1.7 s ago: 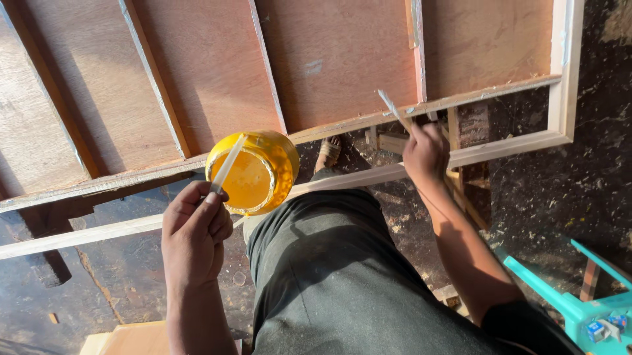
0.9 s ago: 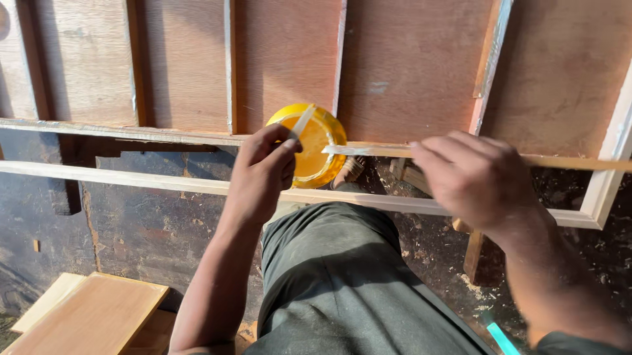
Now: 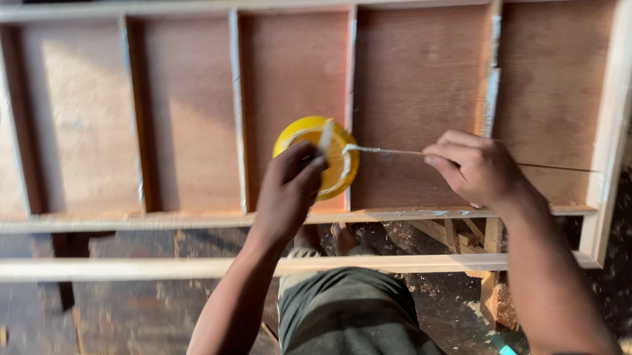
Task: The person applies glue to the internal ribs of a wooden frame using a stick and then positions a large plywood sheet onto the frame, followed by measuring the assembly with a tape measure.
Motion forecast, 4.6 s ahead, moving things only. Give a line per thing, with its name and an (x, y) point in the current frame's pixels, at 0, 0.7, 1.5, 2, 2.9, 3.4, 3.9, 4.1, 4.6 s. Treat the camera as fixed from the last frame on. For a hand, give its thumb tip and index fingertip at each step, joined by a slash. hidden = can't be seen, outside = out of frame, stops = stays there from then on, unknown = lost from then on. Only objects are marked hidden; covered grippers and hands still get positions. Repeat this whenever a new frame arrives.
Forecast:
yellow glue jar: (316, 158) (314, 136) (300, 147) (294, 152) (256, 138) (176, 159) (129, 166) (115, 191) (144, 276)
thin wooden glue stick: (472, 159) (481, 54) (551, 54) (552, 49) (382, 65) (310, 66) (285, 76) (272, 122) (226, 218)
left hand: (323, 158)/(324, 168) (282, 147)/(289, 150) unknown
right hand: (431, 153)/(433, 152) (480, 38)/(476, 43) (559, 35)/(554, 39) (554, 34)/(550, 37) (377, 44)/(373, 51) (299, 44)/(299, 50) (274, 49)/(277, 57) (262, 108)/(255, 101) (179, 261)/(186, 256)

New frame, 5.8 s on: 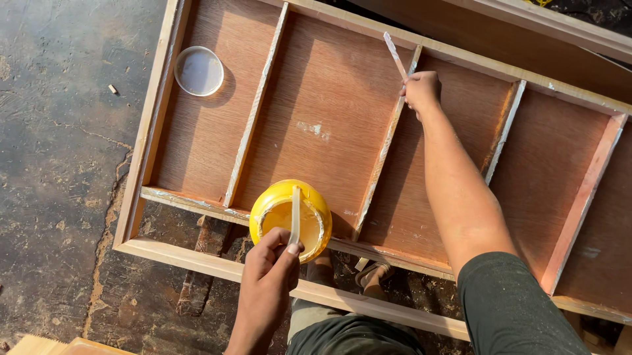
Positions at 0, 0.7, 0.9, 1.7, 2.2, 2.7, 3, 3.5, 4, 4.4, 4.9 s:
yellow glue jar: (290, 221) (262, 208) (251, 208) (237, 209) (230, 248) outside outside outside (88, 317) (119, 344) outside
thin wooden glue stick: (412, 94) (379, 101) (355, 96) (306, 47) (400, 172) outside outside (319, 181) (242, 91) outside outside
round white plastic lid: (199, 71) (199, 71) (199, 71) (199, 71) (199, 71) (199, 71) (199, 71) (199, 71) (200, 84) outside outside
left hand: (299, 246)/(300, 251) (249, 232)/(256, 234) (238, 230)/(245, 232) (215, 235)/(223, 240) (228, 277)/(234, 281) outside outside outside outside outside outside
right hand: (408, 82)/(403, 86) (377, 76)/(370, 78) (352, 67)/(344, 69) (293, 31)/(295, 32) (355, 172)/(346, 163) outside outside (233, 214)/(261, 194) (165, 87)/(180, 30) outside outside

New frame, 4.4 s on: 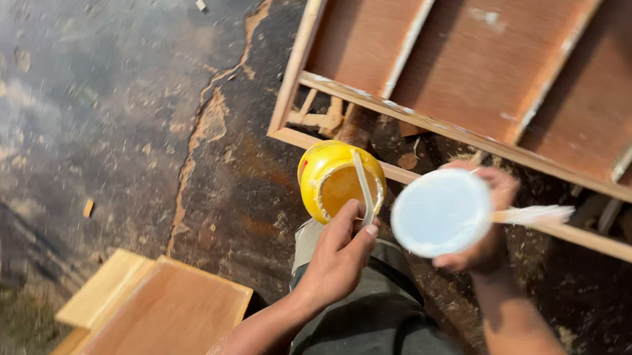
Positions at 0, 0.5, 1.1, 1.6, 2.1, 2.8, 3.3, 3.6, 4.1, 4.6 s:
yellow glue jar: (341, 182) (442, 274) (404, 192) (411, 150) (405, 147) (405, 147) (405, 147) (405, 147) (405, 147) hidden
thin wooden glue stick: (484, 216) (447, 307) (415, 206) (413, 164) (408, 152) (419, 168) (404, 177) (404, 177) hidden hidden
round white plastic lid: (441, 213) (456, 299) (422, 203) (410, 150) (409, 152) (411, 146) (411, 146) (411, 146) (411, 146) hidden
left hand: (375, 229)/(372, 228) (458, 295)/(452, 294) (421, 205)/(423, 201) (411, 151)/(409, 150) (397, 146)/(386, 132) (385, 174)/(381, 166) (350, 226)/(348, 231) (335, 232)/(332, 235) (198, 109)/(200, 114) outside
right hand: (442, 253)/(477, 166) (439, 318)/(480, 310) (414, 207)/(435, 200) (415, 165)/(422, 165) (410, 152)/(423, 153) (410, 162)/(430, 158) (401, 263)/(413, 259) (371, 254)/(379, 245) (223, 89)/(215, 91) outside

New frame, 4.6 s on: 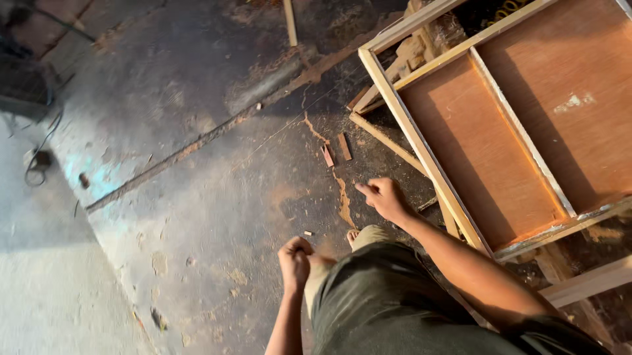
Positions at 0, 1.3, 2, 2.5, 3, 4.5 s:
left hand: (301, 258)/(311, 252) outside outside outside outside outside
right hand: (361, 187)/(372, 200) outside outside outside outside outside

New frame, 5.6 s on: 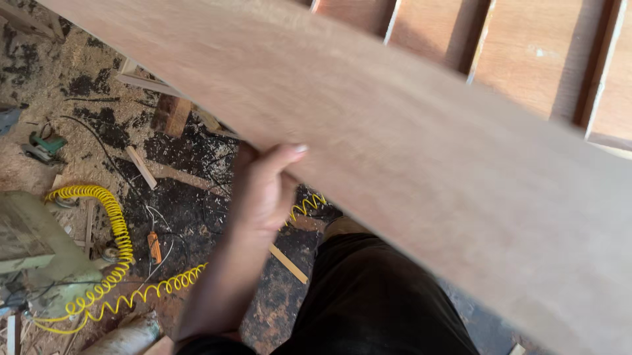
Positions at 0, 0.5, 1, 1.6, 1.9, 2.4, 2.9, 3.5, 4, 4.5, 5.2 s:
long plywood sheet: (375, 138) (379, 25) (438, 10) (464, 34) (462, 42) (458, 54) (458, 54) (458, 54) (458, 54) (534, 90) (549, 96)
left hand: (298, 153)/(289, 116) (350, 67)/(341, 50) (376, 62)/(376, 59) (373, 61)/(371, 61) (363, 58)/(367, 64) (379, 95)/(378, 102) (515, 232)/(524, 234) outside outside outside outside

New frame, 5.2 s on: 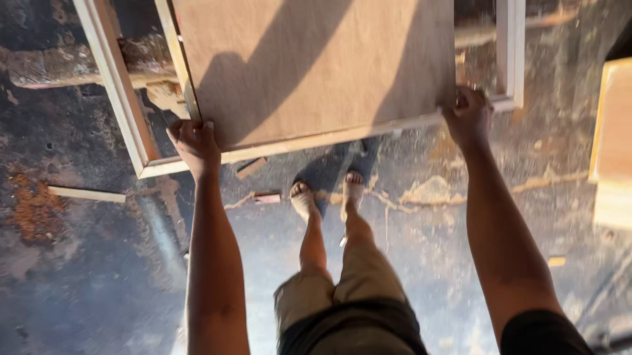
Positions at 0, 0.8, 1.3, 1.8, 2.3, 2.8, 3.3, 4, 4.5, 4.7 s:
long plywood sheet: (321, 54) (333, 13) outside (317, 17) (318, 12) (343, 55) (339, 65) (340, 72) (340, 72) (332, 78)
left hand: (208, 127)/(203, 132) (207, 127)/(201, 129) (202, 118)/(199, 122) (207, 122)/(204, 125) (209, 124)/(205, 126) (212, 135)/(206, 133) (216, 148)/(200, 138) (213, 153)/(205, 141) (219, 151)/(206, 141) (218, 152)/(205, 140)
right hand: (444, 105)/(455, 93) (463, 101)/(467, 84) (452, 87)/(460, 72) (447, 94)/(457, 77) (448, 96)/(458, 80) (455, 103)/(463, 90) (453, 106)/(464, 91) (444, 114)/(460, 93) stops

